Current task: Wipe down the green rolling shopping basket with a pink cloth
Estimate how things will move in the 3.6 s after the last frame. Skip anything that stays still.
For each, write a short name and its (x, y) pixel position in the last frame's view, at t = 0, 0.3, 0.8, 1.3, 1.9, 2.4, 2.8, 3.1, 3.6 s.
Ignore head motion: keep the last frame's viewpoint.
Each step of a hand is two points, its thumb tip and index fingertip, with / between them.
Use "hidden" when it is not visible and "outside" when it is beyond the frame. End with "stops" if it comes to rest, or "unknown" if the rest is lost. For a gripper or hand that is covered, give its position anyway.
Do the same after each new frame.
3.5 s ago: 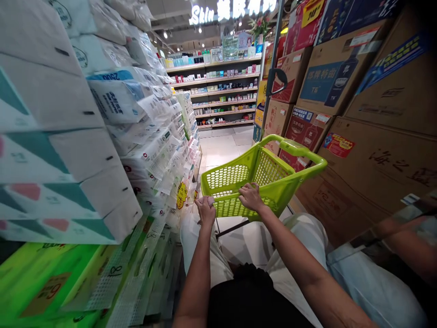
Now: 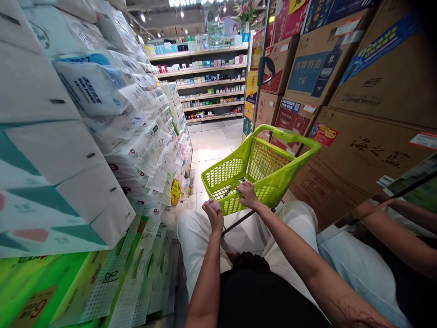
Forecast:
pink cloth: (214, 207) (219, 206) (229, 205) (216, 199) (216, 199) (208, 194) (206, 190) (212, 199) (211, 200)
left hand: (217, 210)/(213, 201) (220, 211)/(220, 202) (227, 213)/(233, 200) (215, 207)/(224, 197) (213, 204)/(222, 195) (207, 198)/(214, 189) (203, 200)/(210, 188) (211, 206)/(210, 193) (214, 205)/(210, 195)
right hand: (243, 197)/(237, 194) (249, 197)/(244, 194) (252, 194)/(248, 193) (252, 195)/(248, 196) (247, 200)/(241, 201) stops

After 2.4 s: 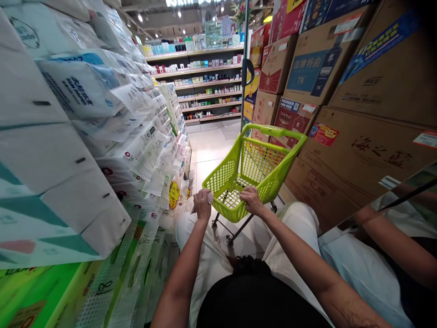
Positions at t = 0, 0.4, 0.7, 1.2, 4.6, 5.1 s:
pink cloth: (207, 197) (204, 193) (211, 202) (210, 202) hidden (215, 205)
left hand: (206, 201)/(212, 192) (202, 203)/(208, 190) (210, 209)/(209, 195) (213, 208)/(209, 198) unknown
right hand: (248, 203)/(243, 204) (248, 203)/(244, 204) (247, 202)/(243, 204) (247, 203)/(243, 204) (254, 203)/(249, 205) (246, 215)/(237, 211)

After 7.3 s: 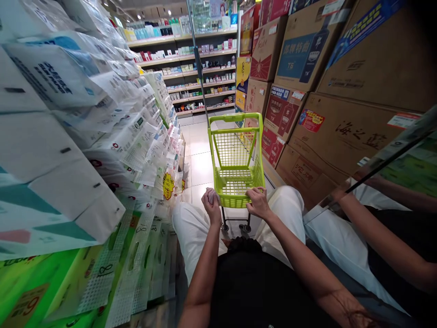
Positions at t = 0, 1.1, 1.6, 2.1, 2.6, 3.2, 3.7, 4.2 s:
pink cloth: hidden (219, 181) (216, 173) (218, 191) (219, 189) (221, 187) (223, 190) (223, 193)

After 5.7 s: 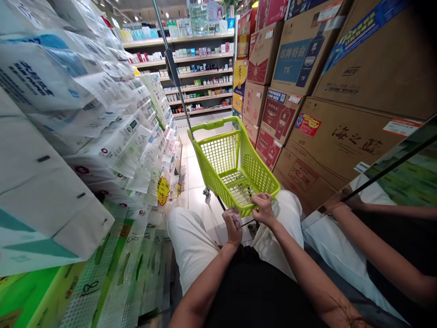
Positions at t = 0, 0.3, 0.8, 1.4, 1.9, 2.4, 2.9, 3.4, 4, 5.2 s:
pink cloth: (234, 217) (236, 218) (233, 208) (223, 197) (215, 187) (214, 191) (213, 193) (213, 194) (214, 195) (212, 177)
left hand: (238, 218)/(237, 216) (241, 224)/(243, 218) (235, 214)/(238, 209) (227, 196)/(225, 194) (220, 182)/(212, 183) (212, 188)/(211, 189) (213, 188)/(211, 190) unknown
right hand: (256, 209)/(253, 207) (256, 209)/(252, 206) (255, 209)/(252, 206) (251, 213)/(243, 207) (249, 214)/(244, 209) (249, 214)/(245, 210) (250, 214)/(245, 210) (250, 214)/(245, 210) (250, 214)/(246, 210) (255, 212)/(252, 209)

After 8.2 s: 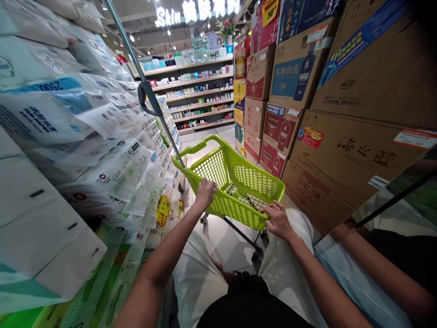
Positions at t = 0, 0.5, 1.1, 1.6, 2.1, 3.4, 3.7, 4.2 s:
pink cloth: (208, 186) (231, 201) (249, 211) (245, 213) (228, 209) (201, 187) (185, 182) (188, 177)
left hand: (208, 198)/(217, 189) (224, 206)/(234, 198) (246, 220)/(259, 211) (241, 218)/(247, 207) (233, 216)/(239, 208) (203, 196)/(204, 186) (193, 187)/(194, 177) (194, 186)/(190, 178)
right hand: (269, 222)/(260, 217) (270, 222)/(261, 219) (278, 221)/(266, 213) (273, 219)/(267, 217) (273, 221)/(267, 219) (258, 216)/(253, 211) stops

